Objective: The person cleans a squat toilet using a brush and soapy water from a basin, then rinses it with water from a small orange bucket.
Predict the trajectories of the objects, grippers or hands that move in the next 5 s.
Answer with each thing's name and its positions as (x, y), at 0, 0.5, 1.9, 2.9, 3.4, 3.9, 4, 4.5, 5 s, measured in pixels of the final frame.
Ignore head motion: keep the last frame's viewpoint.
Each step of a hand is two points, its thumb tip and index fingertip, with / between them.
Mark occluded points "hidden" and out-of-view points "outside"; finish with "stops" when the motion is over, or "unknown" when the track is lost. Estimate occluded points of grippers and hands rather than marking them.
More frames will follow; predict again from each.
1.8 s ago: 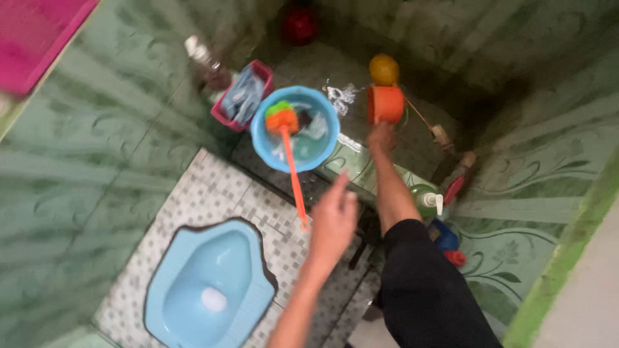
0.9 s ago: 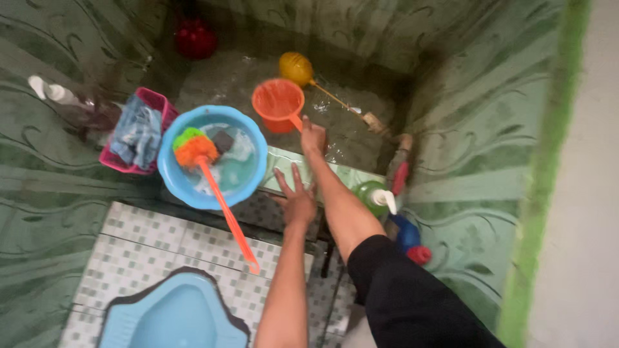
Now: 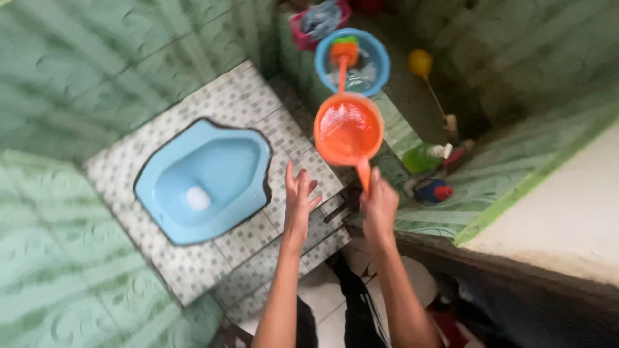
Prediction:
small orange bucket with handle: (348, 130) (309, 265) (241, 317) (318, 278) (291, 300) (312, 251) (299, 233) (191, 186) (144, 184)
left hand: (305, 177)/(292, 165) (307, 284)/(295, 268) (224, 326)/(218, 318) (297, 282)/(293, 275) (278, 310)/(270, 300) (297, 268)/(291, 259) (285, 251)/(279, 243) (194, 188)/(194, 183) (165, 182)/(172, 177)
right hand: (378, 171)/(368, 188) (345, 275)/(348, 289) (249, 343)/(259, 336) (324, 301)/(330, 298) (308, 300)/(314, 313) (319, 271)/(322, 272) (307, 261)/(311, 258) (204, 226)/(205, 220) (173, 225)/(168, 219)

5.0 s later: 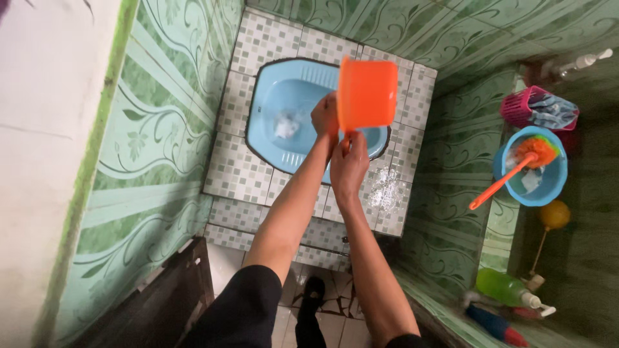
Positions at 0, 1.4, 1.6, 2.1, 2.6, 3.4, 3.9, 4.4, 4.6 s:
small orange bucket with handle: (368, 94) (598, 210) outside (588, 221) (525, 205) outside (452, 162) (396, 143) (387, 136)
left hand: (332, 94)/(335, 95) (486, 198)/(484, 186) (536, 199)/(534, 187) (572, 229)/(569, 215) (540, 208)/(531, 199) (590, 220)/(581, 205) (409, 148)/(412, 147) (348, 123)/(354, 138) (345, 122)/(349, 129)
right hand: (344, 143)/(346, 136) (566, 237)/(559, 237) (589, 238)/(579, 239) (567, 219)/(559, 220) (518, 200)/(510, 205) outside (440, 198)/(434, 200) (391, 180)/(388, 181) (381, 174)/(382, 175)

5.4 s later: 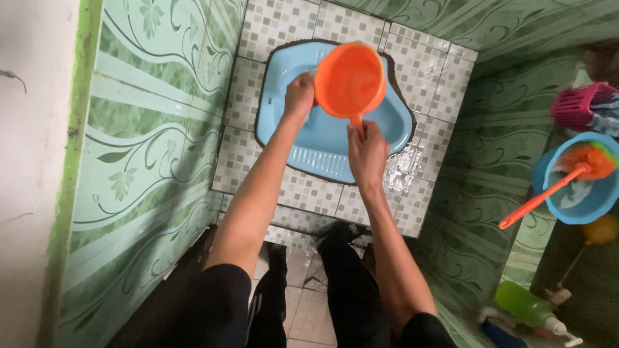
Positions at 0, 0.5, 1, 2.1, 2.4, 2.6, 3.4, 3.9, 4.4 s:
small orange bucket with handle: (350, 80) (411, 70) (431, 165) (438, 228) (416, 209) (410, 181) (322, 165) (352, 165) (526, 226)
left hand: (313, 74)/(321, 81) (366, 81)/(366, 73) (397, 167)/(398, 156) (382, 217)/(381, 205) (378, 179)/(374, 170) (366, 147)/(365, 151) (285, 150)/(286, 166) (326, 157)/(327, 152) (324, 156)/(312, 144)
right hand: (352, 127)/(359, 129) (405, 115)/(411, 118) (423, 200)/(428, 201) (419, 253)/(418, 252) (400, 244)/(402, 241) (386, 222)/(390, 217) (328, 204)/(328, 203) (341, 216)/(344, 203) (465, 252)/(471, 251)

